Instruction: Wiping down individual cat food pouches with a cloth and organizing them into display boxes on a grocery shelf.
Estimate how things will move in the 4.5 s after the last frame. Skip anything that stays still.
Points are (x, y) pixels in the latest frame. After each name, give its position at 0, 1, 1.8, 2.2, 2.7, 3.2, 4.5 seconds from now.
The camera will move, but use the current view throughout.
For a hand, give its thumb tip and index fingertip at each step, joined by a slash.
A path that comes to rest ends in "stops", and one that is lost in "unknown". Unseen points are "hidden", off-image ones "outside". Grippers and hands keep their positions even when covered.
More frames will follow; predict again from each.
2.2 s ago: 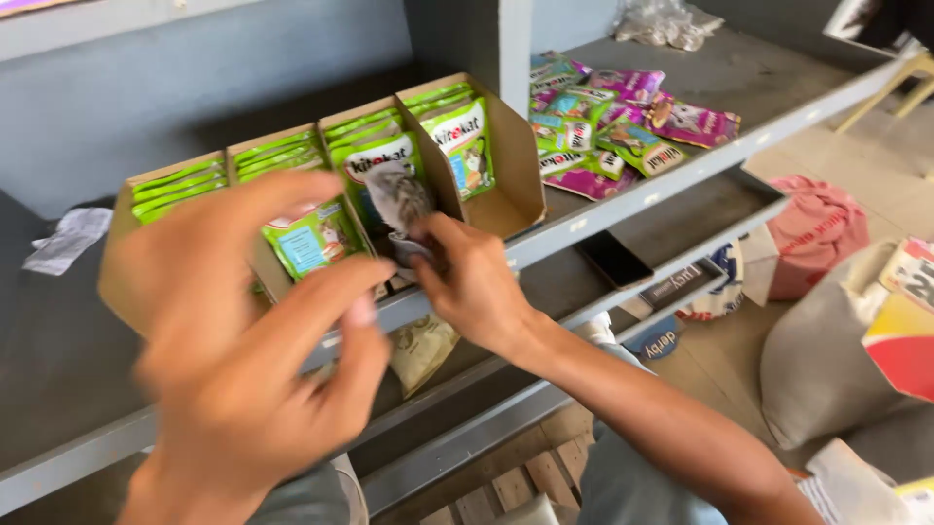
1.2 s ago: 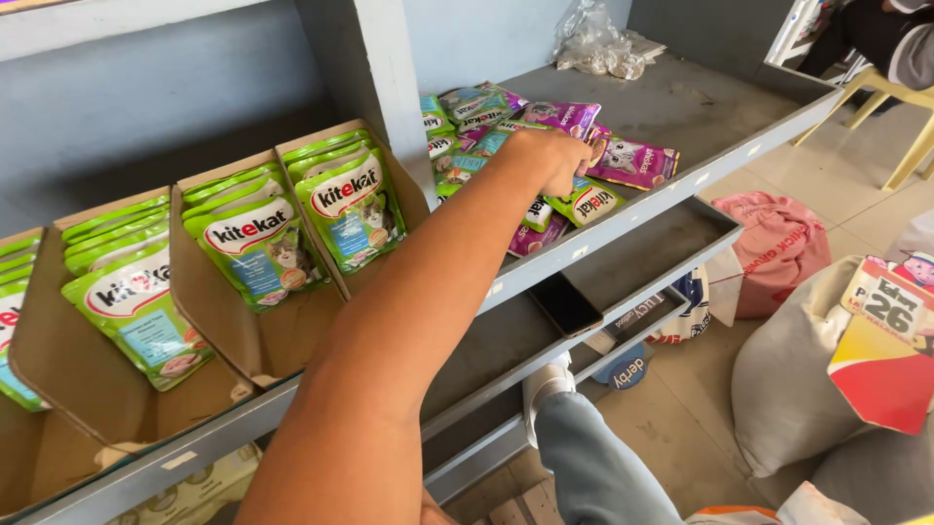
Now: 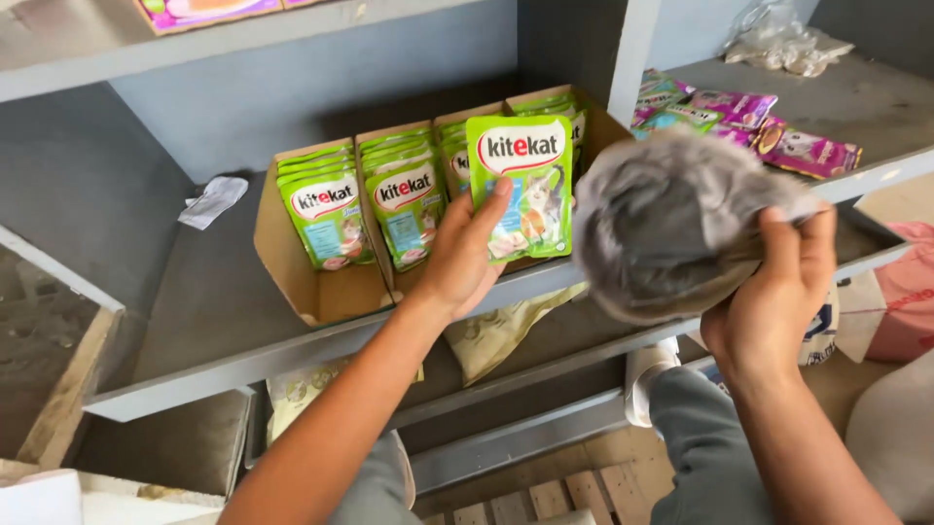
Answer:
striped gray cloth: (674, 226) (539, 272) (567, 310) (589, 293) (557, 306) (525, 272) (514, 275)
green Kitekat pouch: (521, 187) (519, 253) (580, 268) (582, 267) (572, 258) (501, 281) (511, 262)
left hand: (510, 189)/(537, 173) (449, 242)/(542, 225) (496, 260)/(591, 249) (505, 258)/(608, 254) (486, 261)/(589, 250) (421, 258)/(523, 239) (434, 252)/(523, 235)
right hand: (753, 218)/(751, 198) (516, 316)/(522, 254) (544, 351)/(557, 294) (584, 334)/(586, 273) (557, 352)/(546, 283) (525, 316)/(508, 254) (519, 315)/(500, 255)

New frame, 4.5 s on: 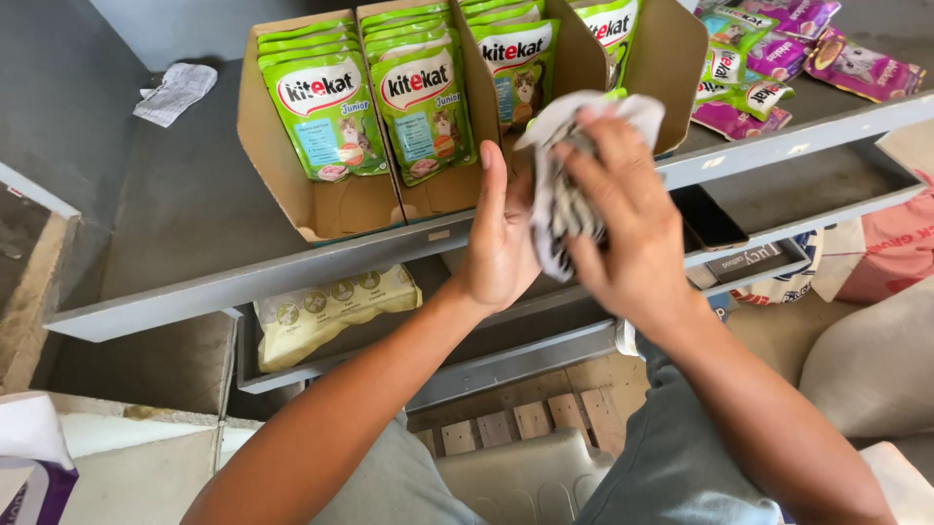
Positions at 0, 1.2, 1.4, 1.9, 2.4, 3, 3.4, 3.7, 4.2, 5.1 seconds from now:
striped gray cloth: (578, 182) (532, 213) (524, 250) (538, 224) (516, 238) (617, 190) (559, 208) (578, 194) (547, 231) (580, 197)
green Kitekat pouch: (572, 168) (534, 146) (523, 148) (476, 141) (474, 134) (500, 161) (566, 182) (563, 209) (563, 180) (561, 188)
left hand: (482, 149)/(587, 135) (456, 139)/(538, 126) (475, 139)/(538, 123) (407, 122)/(503, 96) (399, 117)/(501, 92) (407, 130)/(516, 100) (456, 161)/(574, 149) (463, 162)/(591, 156) (455, 165)/(582, 152) (453, 158)/(587, 145)
right hand: (576, 231)/(567, 155) (545, 259)/(523, 188) (534, 284)/(514, 225) (541, 276)/(511, 213) (540, 274)/(504, 219) (625, 213)/(618, 142) (561, 249)/(548, 174) (568, 242)/(558, 168) (556, 258)/(540, 193) (579, 247)/(567, 170)

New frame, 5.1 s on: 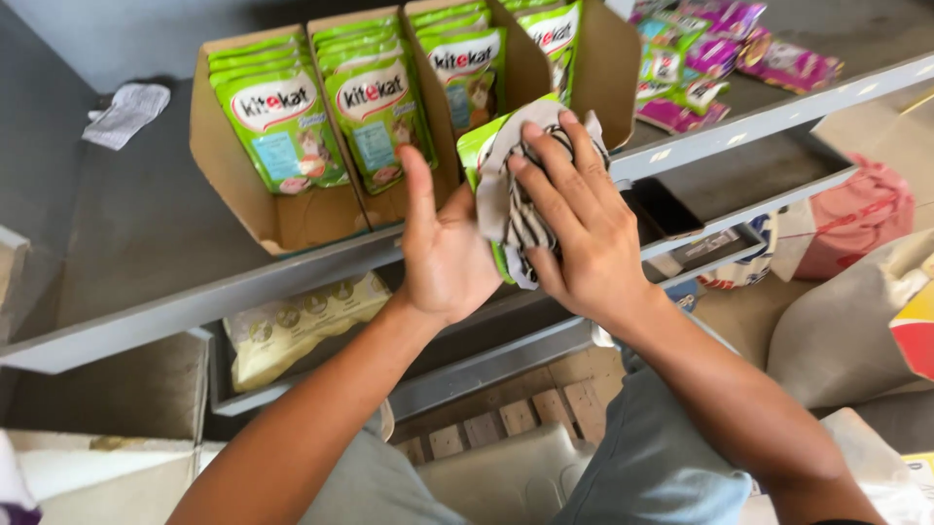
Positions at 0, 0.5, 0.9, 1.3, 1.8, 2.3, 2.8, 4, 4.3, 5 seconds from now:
striped gray cloth: (528, 190) (508, 215) (533, 185) (529, 199) (549, 200) (646, 191) (661, 186) (496, 205) (522, 200) (612, 173)
green Kitekat pouch: (511, 182) (518, 175) (510, 198) (517, 176) (549, 181) (581, 187) (614, 192) (509, 168) (496, 164) (528, 169)
left hand: (403, 159)/(532, 140) (405, 161)/(522, 159) (412, 161)/(532, 153) (412, 157)/(539, 150) (443, 156)/(569, 149) (536, 148)/(662, 153) (522, 136)/(660, 146) (418, 142)/(523, 135) (440, 147)/(510, 111) (489, 144)/(512, 119)
right hand: (533, 239)/(513, 164) (514, 247)/(484, 190) (532, 236)/(507, 168) (528, 249)/(505, 174) (544, 243)/(534, 172) (627, 235)/(643, 159) (628, 228)/(647, 156) (500, 247)/(469, 193) (483, 227)/(516, 116) (560, 178)/(561, 141)

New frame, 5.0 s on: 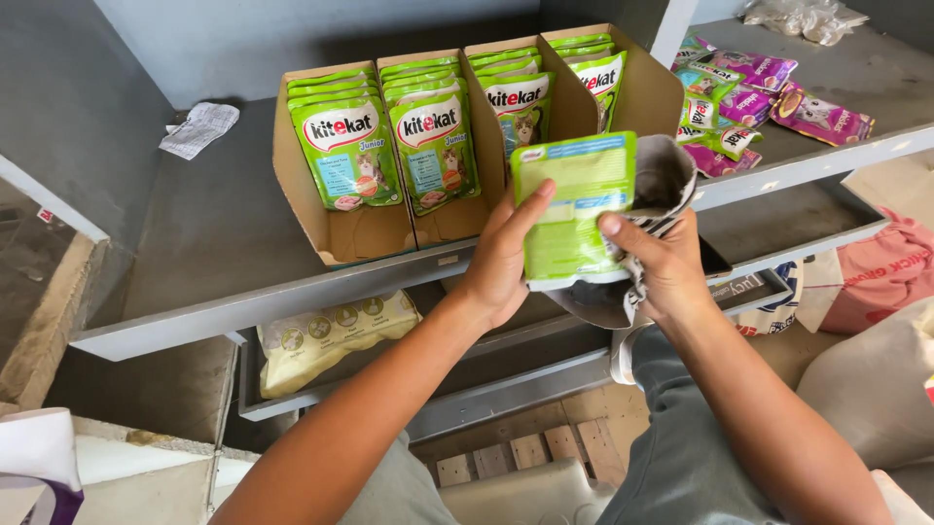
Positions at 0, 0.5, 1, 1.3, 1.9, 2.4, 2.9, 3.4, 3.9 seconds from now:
striped gray cloth: (654, 219) (539, 274) (573, 220) (536, 256) (547, 240) (568, 221) (533, 262) (564, 227) (533, 275)
green Kitekat pouch: (575, 210) (569, 202) (557, 206) (551, 192) (561, 202) (550, 206) (532, 181) (543, 194) (505, 170)
left hand: (543, 187)/(562, 165) (508, 181)/(582, 204) (473, 183)/(572, 177) (460, 182)/(566, 181) (475, 190)/(563, 177) (470, 187)/(561, 178) (460, 175)/(534, 159) (483, 181)/(548, 170) (457, 163)/(528, 143)
right hand: (605, 221)/(606, 187) (547, 297)/(544, 240) (562, 274)/(554, 200) (549, 299)/(526, 225) (556, 281)/(537, 201) (564, 273)/(543, 199) (548, 291)/(522, 220) (564, 282)/(541, 208) (548, 312)/(512, 252)

